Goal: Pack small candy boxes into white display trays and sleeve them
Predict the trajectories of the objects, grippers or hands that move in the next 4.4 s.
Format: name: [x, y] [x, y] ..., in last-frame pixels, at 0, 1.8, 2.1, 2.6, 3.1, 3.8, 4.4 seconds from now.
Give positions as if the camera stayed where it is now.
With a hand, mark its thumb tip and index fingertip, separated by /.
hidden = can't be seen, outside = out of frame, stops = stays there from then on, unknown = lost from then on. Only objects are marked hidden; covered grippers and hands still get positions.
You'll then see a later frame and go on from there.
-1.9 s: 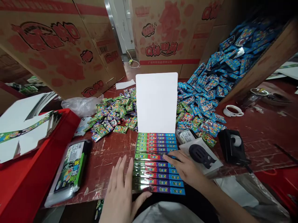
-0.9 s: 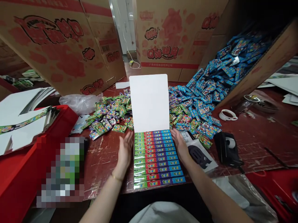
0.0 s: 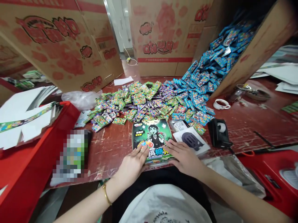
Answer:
green printed display box with white-lined lid: [153, 141] [147, 119] [147, 119] [147, 119] [147, 119] [148, 128] [151, 127]
left hand: [146, 163]/[150, 150] [213, 138]/[212, 132] [222, 138]/[226, 131] [221, 139]/[229, 135] [181, 139]/[183, 131] [139, 137]/[141, 131] [138, 137]/[141, 130]
right hand: [171, 158]/[162, 148] [239, 132]/[233, 135] [232, 129]/[226, 134] [231, 146]/[227, 149] unknown

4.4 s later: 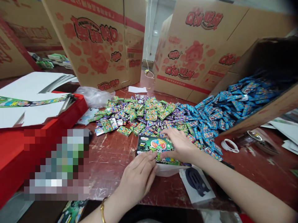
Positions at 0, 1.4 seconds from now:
green printed display box with white-lined lid: [161, 152] outside
left hand: [154, 168]/[159, 161] outside

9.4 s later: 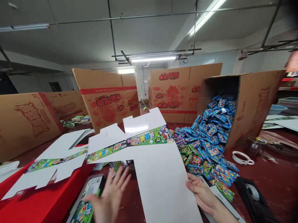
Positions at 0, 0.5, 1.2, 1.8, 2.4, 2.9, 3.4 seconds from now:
white folding display box with green printed band: [151, 158] [158, 153] [165, 166] [161, 184] [156, 213] [162, 212] [165, 211]
left hand: [87, 190]/[115, 163] [154, 157]/[149, 168] [141, 172]/[134, 162] unknown
right hand: [184, 183]/[179, 174] [171, 160]/[188, 142] [181, 156]/[177, 155] [189, 179]/[180, 167] [160, 186]/[156, 177] [164, 205]/[158, 197] [178, 213]/[184, 196]

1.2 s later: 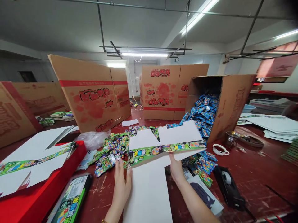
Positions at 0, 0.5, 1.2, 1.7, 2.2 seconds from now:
white folding display box with green printed band: [154, 162] [150, 180] [144, 209] [150, 207] [153, 205]
right hand: [169, 152]/[165, 152] [175, 173]/[167, 163] [149, 182]/[145, 174] [152, 200]/[146, 193] [165, 206]/[171, 189]

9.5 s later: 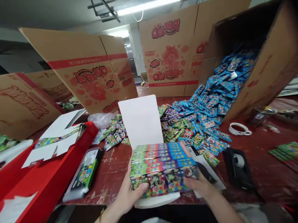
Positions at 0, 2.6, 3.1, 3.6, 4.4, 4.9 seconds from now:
tall stack of colorful candy boxes: [162, 167] hidden hidden [154, 156] [151, 157] [151, 157]
short stack of colorful candy boxes: [286, 155] hidden [291, 162] [235, 165] [206, 187] [198, 161]

